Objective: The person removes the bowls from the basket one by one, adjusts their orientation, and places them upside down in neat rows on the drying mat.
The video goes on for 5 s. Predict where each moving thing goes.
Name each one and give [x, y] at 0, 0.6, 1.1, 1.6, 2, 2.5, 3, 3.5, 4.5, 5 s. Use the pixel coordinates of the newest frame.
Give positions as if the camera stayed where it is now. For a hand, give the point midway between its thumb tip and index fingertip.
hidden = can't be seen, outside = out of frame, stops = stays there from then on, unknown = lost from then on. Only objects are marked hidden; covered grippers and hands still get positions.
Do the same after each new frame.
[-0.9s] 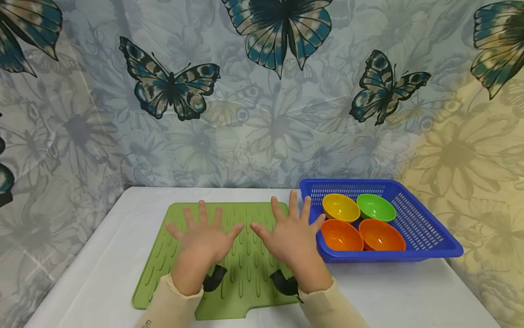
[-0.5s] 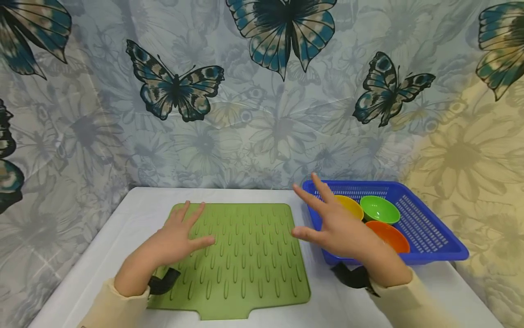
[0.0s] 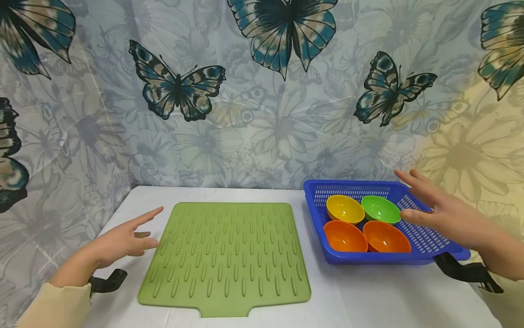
orange plastic bowl: [386, 239] [386, 239] [386, 239] [386, 239] [386, 239] [386, 239] [386, 238] [389, 235] [386, 218] [339, 219]
left hand: [165, 224] [164, 240] [165, 249] stops
right hand: [406, 191] [422, 217] [406, 231] [404, 235] [404, 239] [408, 241] [410, 240] [413, 236] [410, 219] [361, 216]

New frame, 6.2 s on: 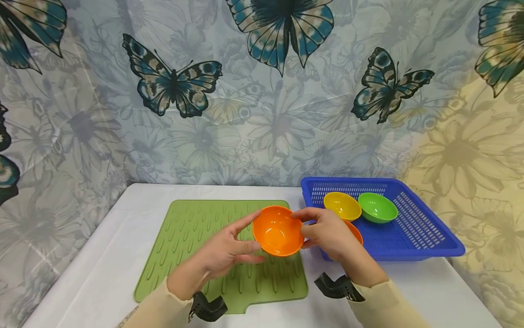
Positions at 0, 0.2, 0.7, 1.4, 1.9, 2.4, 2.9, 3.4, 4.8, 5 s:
orange plastic bowl: [278, 231] [276, 232] [274, 233] [262, 228] [267, 237] [270, 253] [273, 259] [275, 247] [259, 246] [246, 238]
left hand: [268, 227] [269, 228] [269, 227] [263, 230] [268, 258] [270, 282] [269, 289] [282, 263] [260, 240] [247, 232]
right hand: [302, 225] [300, 226] [297, 227] [307, 202] [303, 208] [286, 229] [287, 237] [292, 232] [271, 241] [260, 233]

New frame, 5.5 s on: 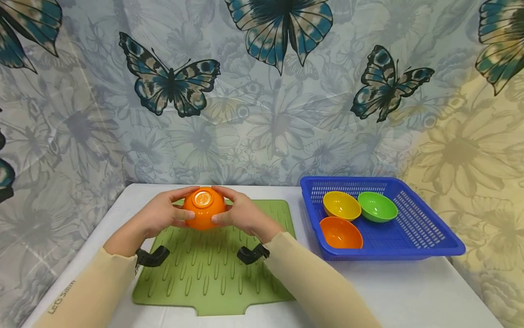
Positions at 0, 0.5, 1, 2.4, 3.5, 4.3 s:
orange plastic bowl: [204, 209] [187, 208] [184, 211] stops
left hand: [204, 202] [186, 202] [183, 204] [185, 210] stops
right hand: [216, 204] [198, 205] [195, 207] [203, 210] [253, 175] [368, 197]

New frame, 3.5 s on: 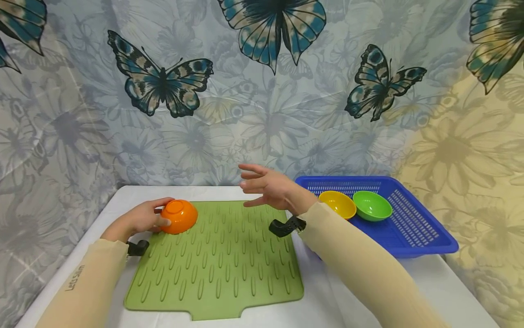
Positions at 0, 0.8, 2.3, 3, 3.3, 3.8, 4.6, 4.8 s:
orange plastic bowl: [337, 234] [337, 234] [337, 234] [337, 234] [337, 233] [338, 232] [353, 219] [353, 218]
right hand: [247, 175] [363, 197] [355, 226] [354, 234] [356, 234] [359, 231] [366, 217] [366, 215]

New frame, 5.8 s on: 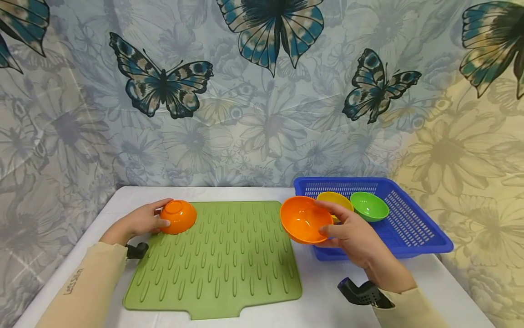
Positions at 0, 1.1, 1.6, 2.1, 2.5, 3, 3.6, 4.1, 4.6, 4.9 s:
orange plastic bowl: [307, 220] [271, 229] [262, 231] [253, 228] [253, 231] [259, 251] [267, 269] [268, 262] [267, 246] [264, 246]
left hand: [177, 213] [255, 227] [257, 231] [252, 232] [255, 246] [256, 277] [258, 301] [273, 299] [268, 245] [265, 242]
right hand: [324, 216] [290, 224] [280, 226] [300, 204] [301, 207] [290, 220] [282, 244] [284, 242] [283, 234] [277, 242]

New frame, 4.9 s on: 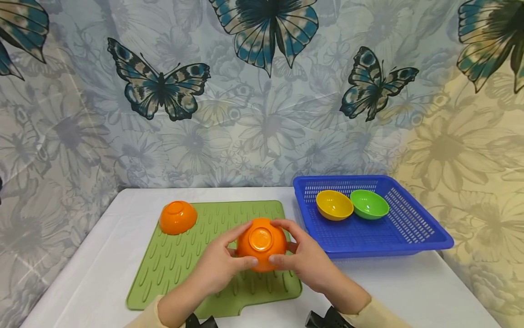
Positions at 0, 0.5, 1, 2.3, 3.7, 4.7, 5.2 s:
orange plastic bowl: [262, 245] [255, 238] [257, 215] [264, 209] stops
left hand: [263, 241] [256, 232] [260, 209] [268, 204] stops
right hand: [275, 241] [269, 235] [272, 213] [281, 208] [275, 210] [331, 179] [400, 158]

